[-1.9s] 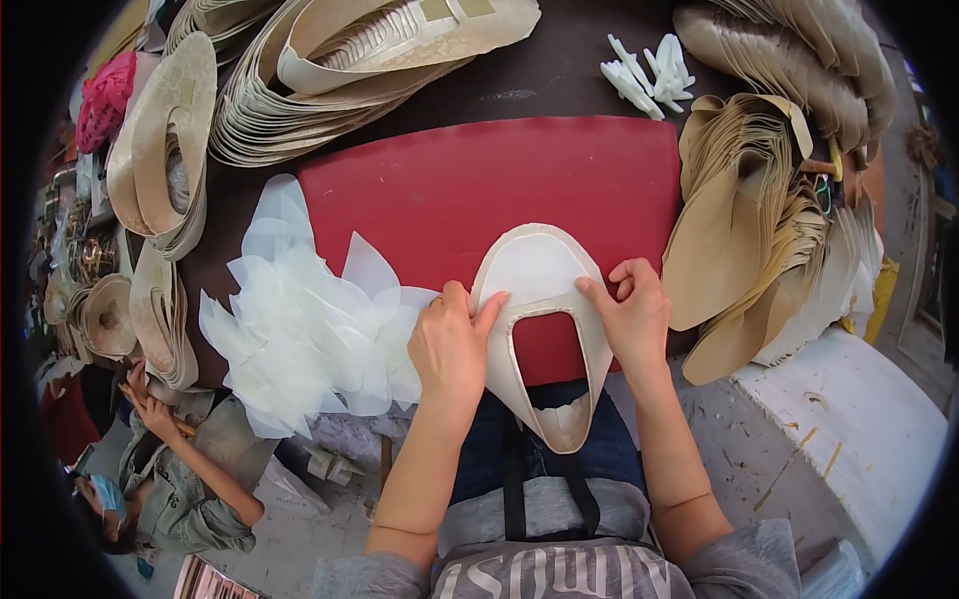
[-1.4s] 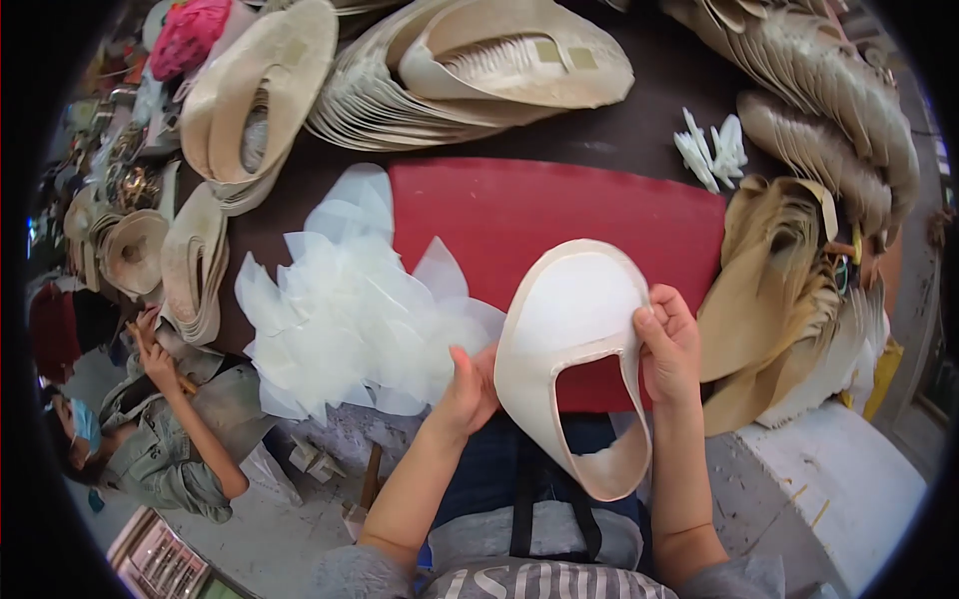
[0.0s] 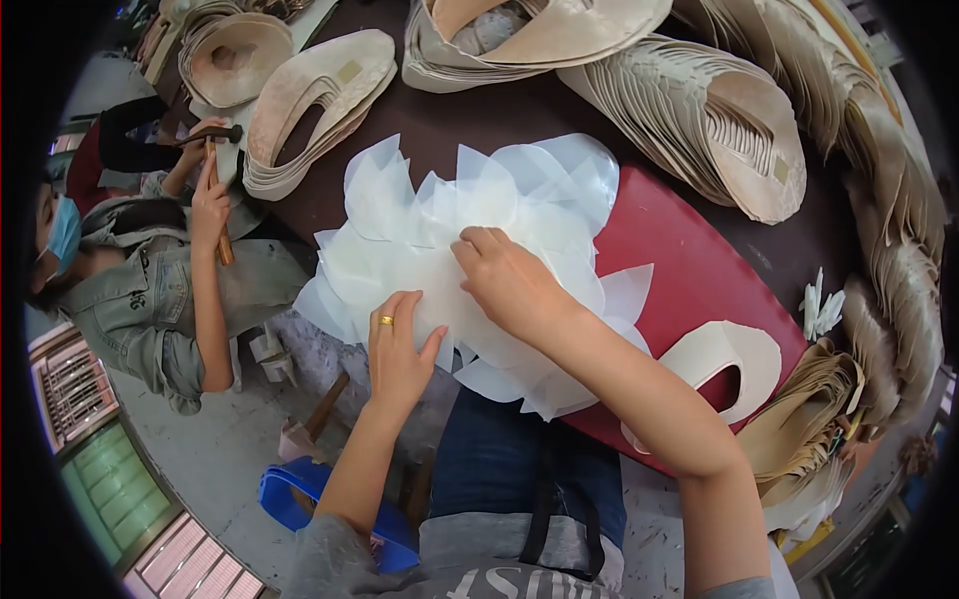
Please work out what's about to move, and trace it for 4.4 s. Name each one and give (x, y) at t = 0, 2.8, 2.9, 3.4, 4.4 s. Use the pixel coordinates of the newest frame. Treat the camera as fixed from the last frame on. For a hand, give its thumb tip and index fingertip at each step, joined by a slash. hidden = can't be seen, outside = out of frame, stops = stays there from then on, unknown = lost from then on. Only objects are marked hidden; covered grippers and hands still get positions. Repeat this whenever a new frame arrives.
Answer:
beige shoe upper: (716, 359) (755, 433) (786, 370) outside outside
beige shoe upper: (745, 138) (745, 138) (745, 138) (751, 128) (705, 314)
white toe stiffener sheet: hidden (765, 411) (810, 337) hidden hidden
left hand: (429, 330)/(415, 296) (699, 416)/(705, 380) (670, 447)/(689, 402) (537, 65)/(511, 36) (454, 243)/(460, 234)
right hand: (473, 285)/(464, 263) (781, 415)/(788, 406) (825, 381)/(824, 374) (756, 200)/(760, 175) (554, 309)/(548, 270)

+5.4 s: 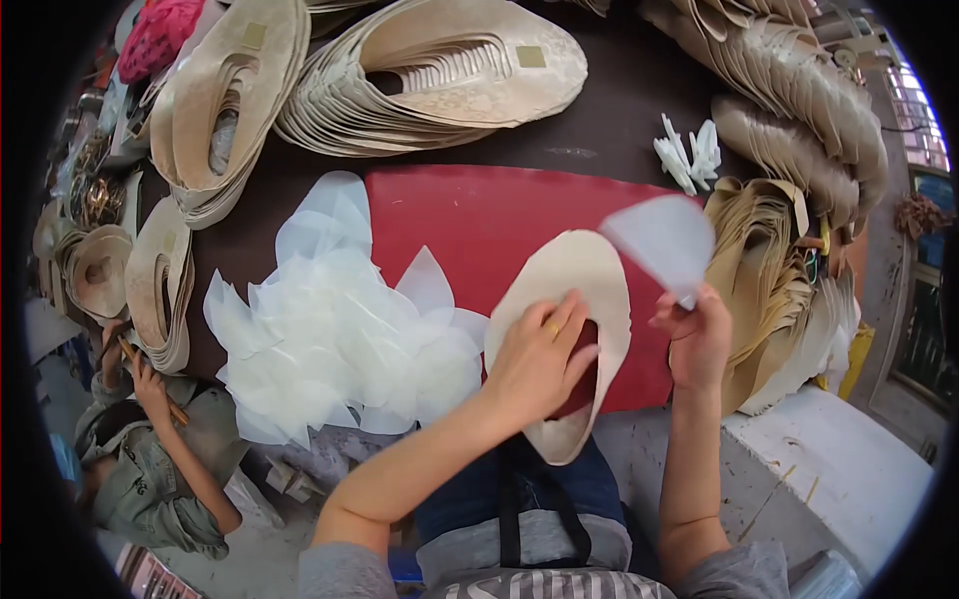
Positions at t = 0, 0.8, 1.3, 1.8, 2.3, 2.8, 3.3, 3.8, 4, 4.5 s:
beige shoe upper: (557, 322) (584, 325) (586, 327) (537, 317) (199, 103) (229, 62) stops
beige shoe upper: (472, 63) (472, 63) (472, 63) (472, 63) (460, 58) (556, 291) (534, 282) stops
white toe stiffener sheet: (664, 243) (579, 284) (580, 289) (626, 227) hidden hidden hidden hidden hidden hidden
left hand: (572, 333)/(584, 297) (545, 302)/(536, 316) (532, 303)/(514, 317) (411, 425)/(399, 386) (225, 191)/(193, 183) (287, 345)/(272, 318) (340, 412)/(325, 385) (322, 442)/(302, 424) (299, 431)/(282, 417) (291, 437)/(285, 423)
right hand: (700, 293)/(681, 284) (616, 301)/(611, 311) (626, 306)/(637, 306) (708, 266)/(663, 251) (495, 110)/(490, 89) (530, 205)/(512, 190) (359, 395)/(339, 376) (359, 423)/(333, 407) (317, 428)/(287, 413) (313, 412)/(289, 394)

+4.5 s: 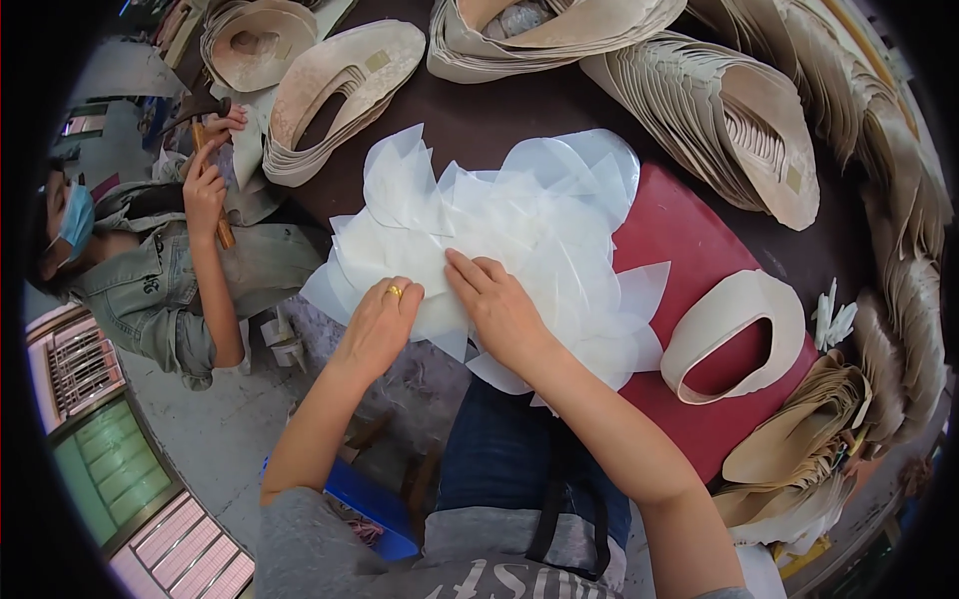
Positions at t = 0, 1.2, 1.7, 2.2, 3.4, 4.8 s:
beige shoe upper: (734, 319) (740, 384) (729, 388) (734, 392) (717, 282) outside
white toe stiffener sheet: hidden (761, 366) (746, 367) (753, 370) (779, 266) hidden
left hand: (413, 310)/(418, 293) (719, 404)/(731, 374) (734, 353)/(724, 352) (742, 354)/(732, 354) (685, 367)/(689, 300) (381, 245)/(380, 221)
right hand: (467, 302)/(452, 269) (779, 390)/(771, 384) (749, 396)/(747, 395) (752, 400)/(752, 402) (825, 353)/(818, 335) (433, 248)/(427, 227)

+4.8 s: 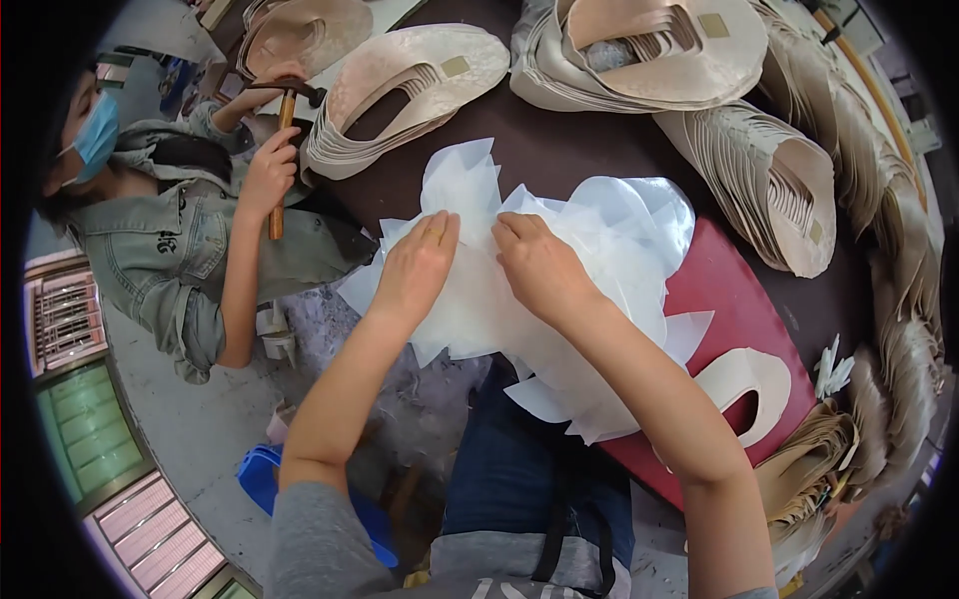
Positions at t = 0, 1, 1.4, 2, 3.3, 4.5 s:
beige shoe upper: (742, 386) (742, 386) (742, 386) (742, 386) (742, 386) (740, 407)
white toe stiffener sheet: hidden (304, 125) (892, 336) (755, 400) (757, 393) (768, 393)
left hand: (445, 245)/(450, 220) (523, 254)/(513, 211) (747, 301)/(770, 286) (757, 388)/(749, 380) (751, 380)/(749, 372) (768, 379)/(761, 374)
right hand: (506, 257)/(502, 235) (403, 96)/(402, 116) (871, 372)/(868, 361) (761, 421)/(756, 412) (786, 406)/(790, 403) (762, 422)/(756, 422)

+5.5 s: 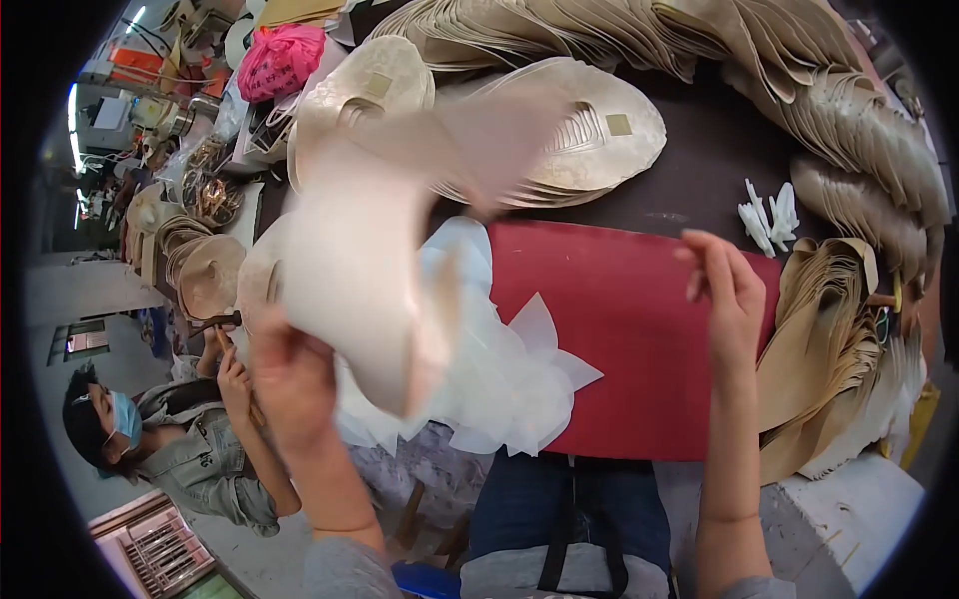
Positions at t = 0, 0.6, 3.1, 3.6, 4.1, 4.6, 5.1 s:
beige shoe upper: (382, 240) (363, 136) stops
beige shoe upper: (587, 127) (589, 136) (591, 356) stops
white toe stiffener sheet: hidden hidden (326, 375) (380, 383) hidden hidden hidden
white toe stiffener sheet: hidden hidden hidden hidden hidden (369, 330) (567, 271)
left hand: (354, 328)/(349, 300) (379, 225)/(357, 201) (378, 393)/(332, 365) (381, 385)/(334, 359) (381, 374)/(339, 350) (389, 372)/(350, 351) (359, 336)/(345, 327)
right hand: (709, 256)/(692, 242) (610, 170)/(604, 165) (336, 363)/(323, 361) (402, 362)/(392, 360) (374, 342)/(358, 333) (367, 297)/(372, 299) (592, 280)/(597, 251)

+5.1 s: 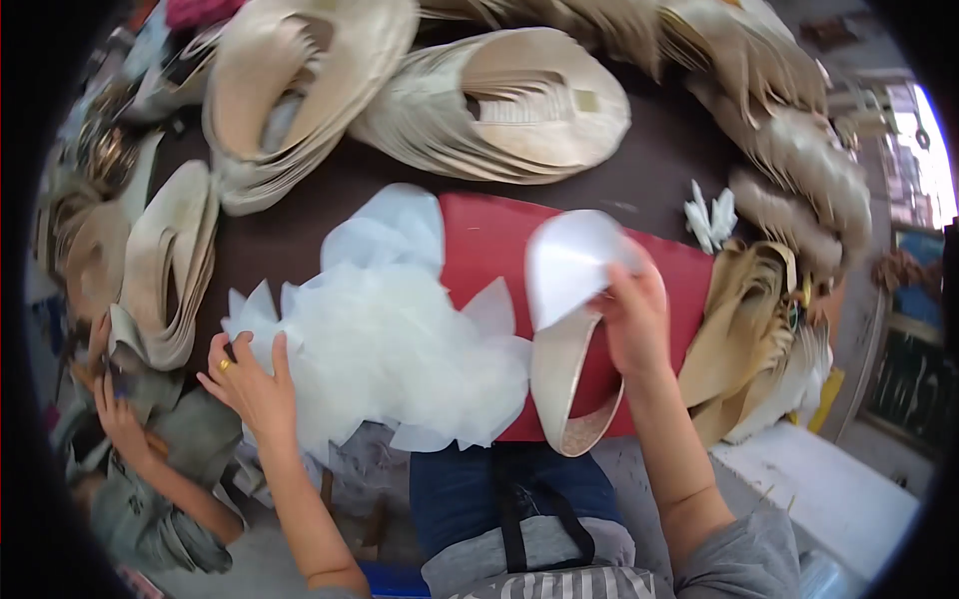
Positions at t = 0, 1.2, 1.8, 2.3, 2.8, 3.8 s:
beige shoe upper: (577, 341) (635, 350) (636, 353) (653, 351) (315, 36) (309, 61)
beige shoe upper: (542, 97) (542, 97) (542, 97) (542, 97) (569, 96) (587, 352)
white toe stiffener sheet: (572, 264) (647, 318) (646, 321) (675, 308) hidden hidden
left hand: (286, 342)/(266, 331) (618, 314)/(610, 322) (616, 320)/(604, 328) (600, 407)/(609, 388) (328, 134)/(294, 129) (340, 418)/(312, 401)
right hand: (608, 277)/(605, 244) (668, 340)/(668, 341) (668, 345)/(672, 347) (706, 335)/(695, 324) (613, 155)/(611, 134) (281, 362)/(273, 350)

